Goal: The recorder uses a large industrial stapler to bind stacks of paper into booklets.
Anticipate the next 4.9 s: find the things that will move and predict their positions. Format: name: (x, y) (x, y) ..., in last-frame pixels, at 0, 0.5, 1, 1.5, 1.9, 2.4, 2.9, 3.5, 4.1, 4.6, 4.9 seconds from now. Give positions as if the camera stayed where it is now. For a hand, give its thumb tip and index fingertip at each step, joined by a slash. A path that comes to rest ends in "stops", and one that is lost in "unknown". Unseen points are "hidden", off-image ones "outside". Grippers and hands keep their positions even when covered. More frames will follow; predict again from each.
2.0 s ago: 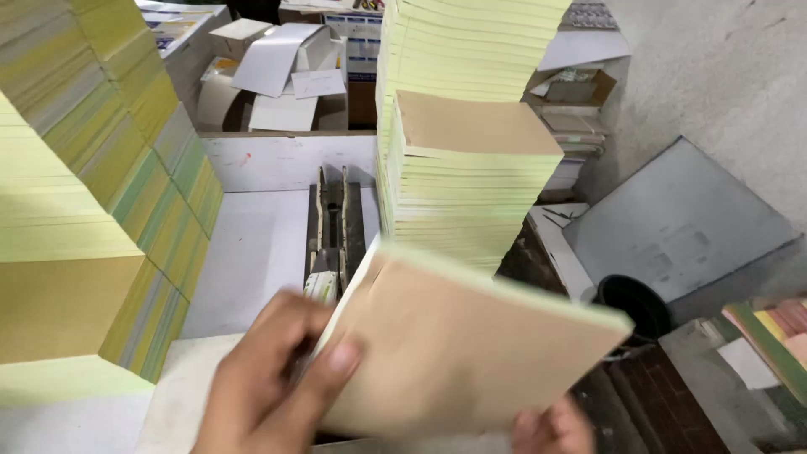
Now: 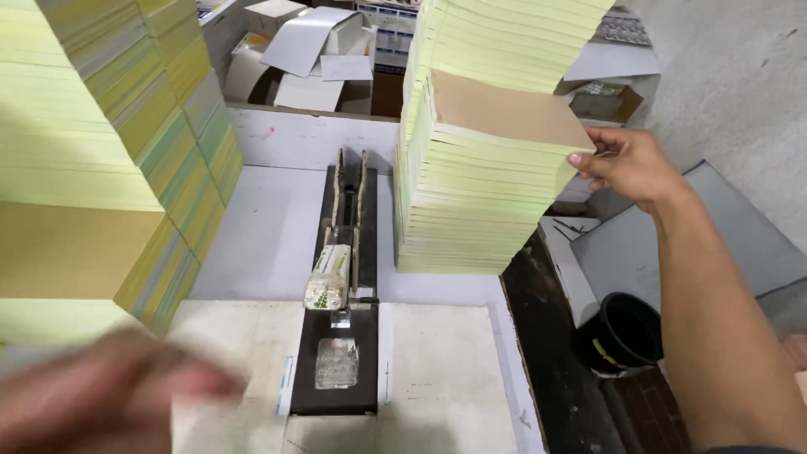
brown-covered paper booklet: (504, 115) (498, 122) (506, 128) (525, 128) (541, 98) hidden hidden hidden hidden hidden hidden
tan-covered receipt booklet: (69, 252) (69, 252) (69, 252) (69, 252) (69, 252) (69, 252) (78, 248) (52, 237) (102, 230) (345, 355) (349, 359)
left hand: (87, 428)/(127, 366) (438, 109)/(422, 134) (432, 107)/(415, 128) (419, 96)/(391, 134) (128, 258)/(141, 244) (67, 316)/(67, 292) (58, 308)/(66, 287) (15, 281)/(25, 264) outside (233, 346)/(240, 333) (254, 355)/(252, 330)
right hand: (569, 159)/(572, 139) (566, 159)/(567, 156) (566, 164)/(572, 156) (579, 169)/(588, 169) (585, 265)/(595, 236) (260, 405)/(255, 370) (189, 412)/(188, 387) (118, 298)/(120, 289) (79, 236)/(91, 204) (387, 375)/(396, 351) (382, 370)/(390, 350)

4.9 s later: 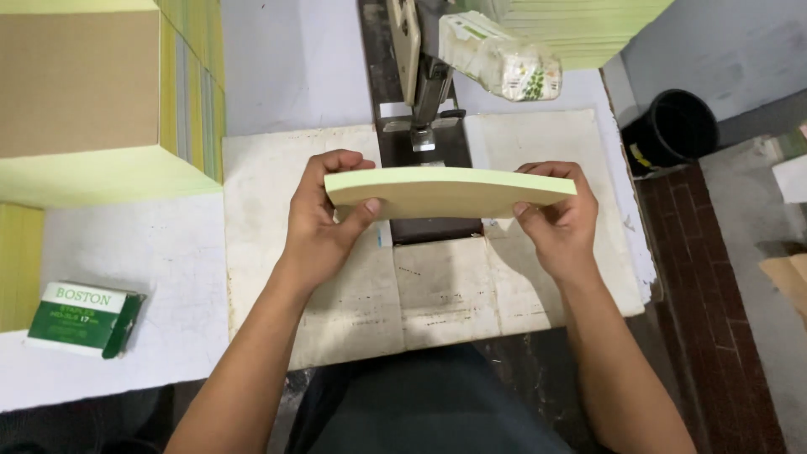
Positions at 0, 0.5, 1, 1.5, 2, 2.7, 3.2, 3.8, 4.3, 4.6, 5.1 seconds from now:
tan-covered receipt booklet: (450, 194) (455, 202) (498, 201) (498, 177) (499, 200) (453, 208) (500, 201) (490, 205) (490, 211) (488, 212) (494, 210)
left hand: (376, 193)/(367, 164) (372, 215)/(348, 146) (459, 219)/(455, 209) (431, 203)/(421, 198) (420, 224)/(409, 210) (404, 226)/(389, 193) (390, 219)/(388, 212) (386, 224)/(385, 207) (377, 231)/(374, 214) stops
right hand: (512, 202)/(525, 179) (507, 216)/(516, 198) (543, 189)/(571, 158) (503, 191)/(515, 170) (480, 220)/(485, 195) (510, 220)/(487, 182) (566, 203)/(574, 186) (554, 212)/(560, 194) (559, 214)/(568, 195) (562, 217)/(569, 205) (567, 220)/(573, 198)

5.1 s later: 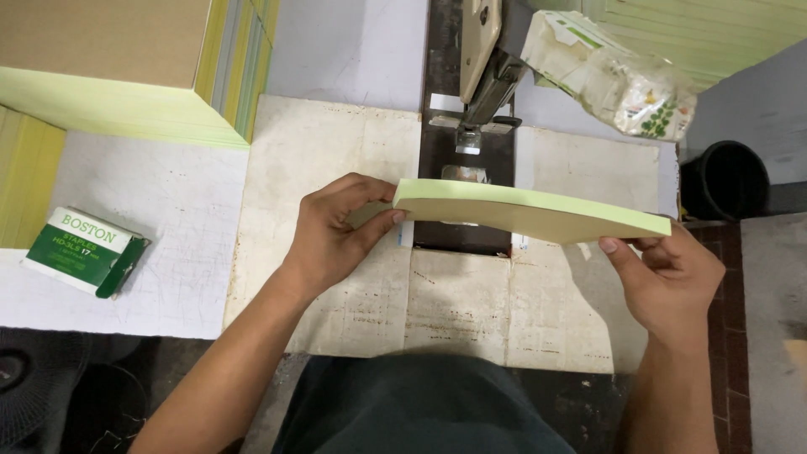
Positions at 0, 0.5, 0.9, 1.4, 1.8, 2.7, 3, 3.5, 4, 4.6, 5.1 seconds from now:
tan-covered receipt booklet: (530, 212) (520, 226) (485, 257) (476, 200) (471, 207) (467, 207) (467, 207) (475, 215) (480, 217) (482, 212) (476, 203)
industrial stapler lever with padded handle: (609, 76) (609, 76) (609, 76) (609, 76) (609, 76) (609, 76) (609, 76) (609, 76) (609, 76) (557, 156) (585, 173)
left hand: (398, 215)/(399, 197) (410, 192)/(414, 184) (446, 175)/(447, 170) (463, 241)/(479, 222) (482, 190)/(486, 159) (488, 185)/(492, 157) (488, 179)/(494, 159) (500, 190)/(490, 155) (502, 199)/(491, 150) (494, 202)/(490, 167) (491, 187)/(483, 140)
right hand: (608, 238)/(621, 215) (601, 293)/(605, 284) (520, 350)/(518, 345) (491, 320)/(490, 320) (490, 307)/(488, 307) (506, 335)/(486, 311) (549, 268)/(560, 251) (520, 165)/(515, 141) (597, 147)/(589, 129) (548, 169)/(571, 173) (554, 147)/(566, 168)

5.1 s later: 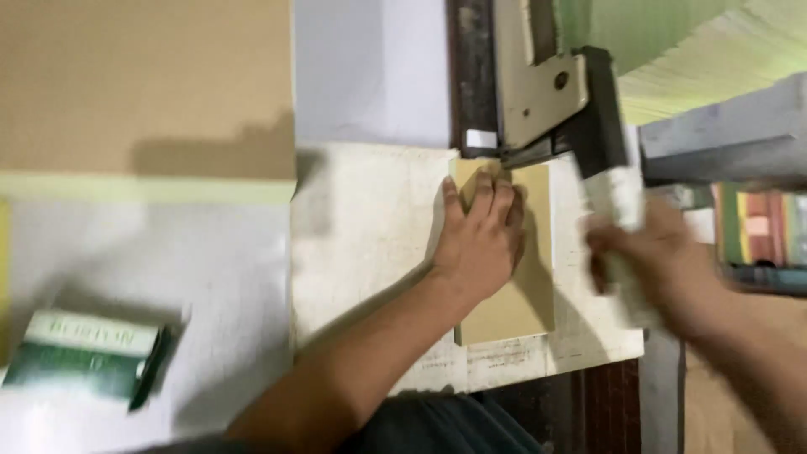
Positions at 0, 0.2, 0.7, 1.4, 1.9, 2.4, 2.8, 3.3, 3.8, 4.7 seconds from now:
tan-covered receipt booklet: (504, 250) (501, 256) (529, 267) (537, 264) (536, 263) (534, 264) (537, 262) (538, 261) (539, 259) (532, 246)
industrial stapler lever with padded handle: (623, 242) (711, 226) (711, 226) (711, 226) (711, 226) (711, 226) (711, 226) (711, 226) (716, 227) (585, 245)
left hand: (520, 235)/(512, 188) (524, 238)/(509, 194) (485, 235)/(476, 237) (499, 238)/(495, 238) (495, 234)/(489, 240) (499, 242)/(500, 202) (503, 254)/(509, 221) (497, 253)/(508, 216) (499, 246)/(501, 216) (509, 253)/(500, 227)
right hand: (599, 217)/(596, 228) (693, 216)/(620, 220) (559, 249)/(570, 218) (570, 247)/(575, 218) (577, 211)/(572, 216) (569, 212)/(571, 219) (571, 212)/(574, 212) (574, 211)/(581, 207) (669, 223)/(667, 191) (549, 229)/(554, 232)

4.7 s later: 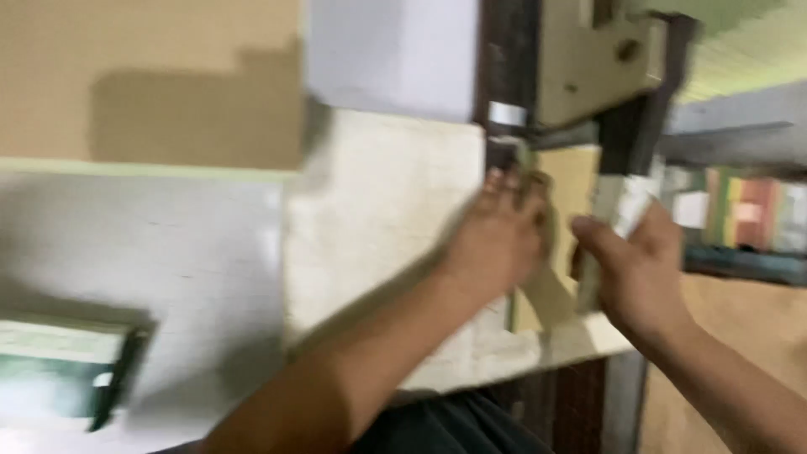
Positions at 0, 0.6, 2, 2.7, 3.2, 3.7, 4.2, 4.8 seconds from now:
tan-covered receipt booklet: (555, 237) (540, 244) (500, 247) (500, 246) (500, 248) (525, 341) (723, 263) (621, 259)
industrial stapler lever with padded handle: (615, 240) (725, 210) (770, 204) (722, 241) (805, 243) outside stops
left hand: (529, 243)/(519, 214) (523, 343)/(536, 291) (541, 230)/(551, 177) (535, 217)/(533, 177) (535, 213)/(538, 166) (602, 297)/(598, 273) outside (642, 347)/(633, 331)
right hand: (580, 221)/(582, 224) (581, 237)/(593, 198) (729, 180)/(713, 185) (664, 208)/(676, 215) (781, 174)/(701, 194) (545, 328)/(563, 274) (690, 351)/(684, 311) (646, 335)/(619, 311)

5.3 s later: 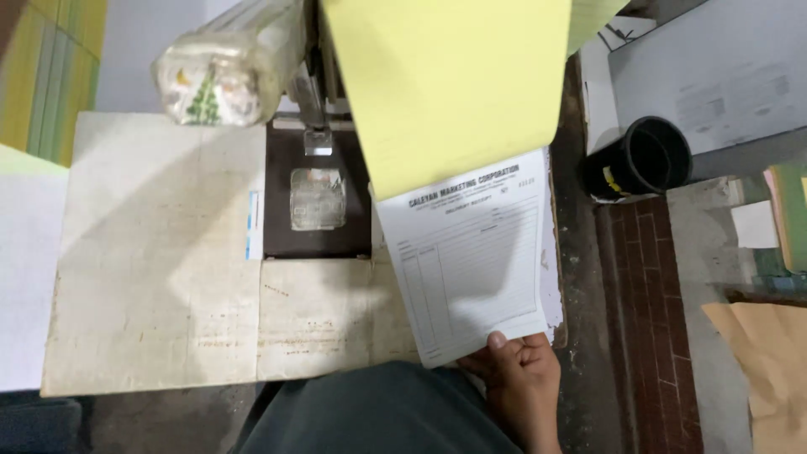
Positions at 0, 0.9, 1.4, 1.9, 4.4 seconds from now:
tan-covered receipt booklet: (464, 246) (452, 249) (527, 240) outside hidden
left hand: (492, 104)/(482, 94) (553, 415)/(629, 344) unknown
right hand: (497, 330)/(494, 325) (514, 329)/(495, 309) (591, 288)/(622, 267) outside (475, 260)/(469, 243)

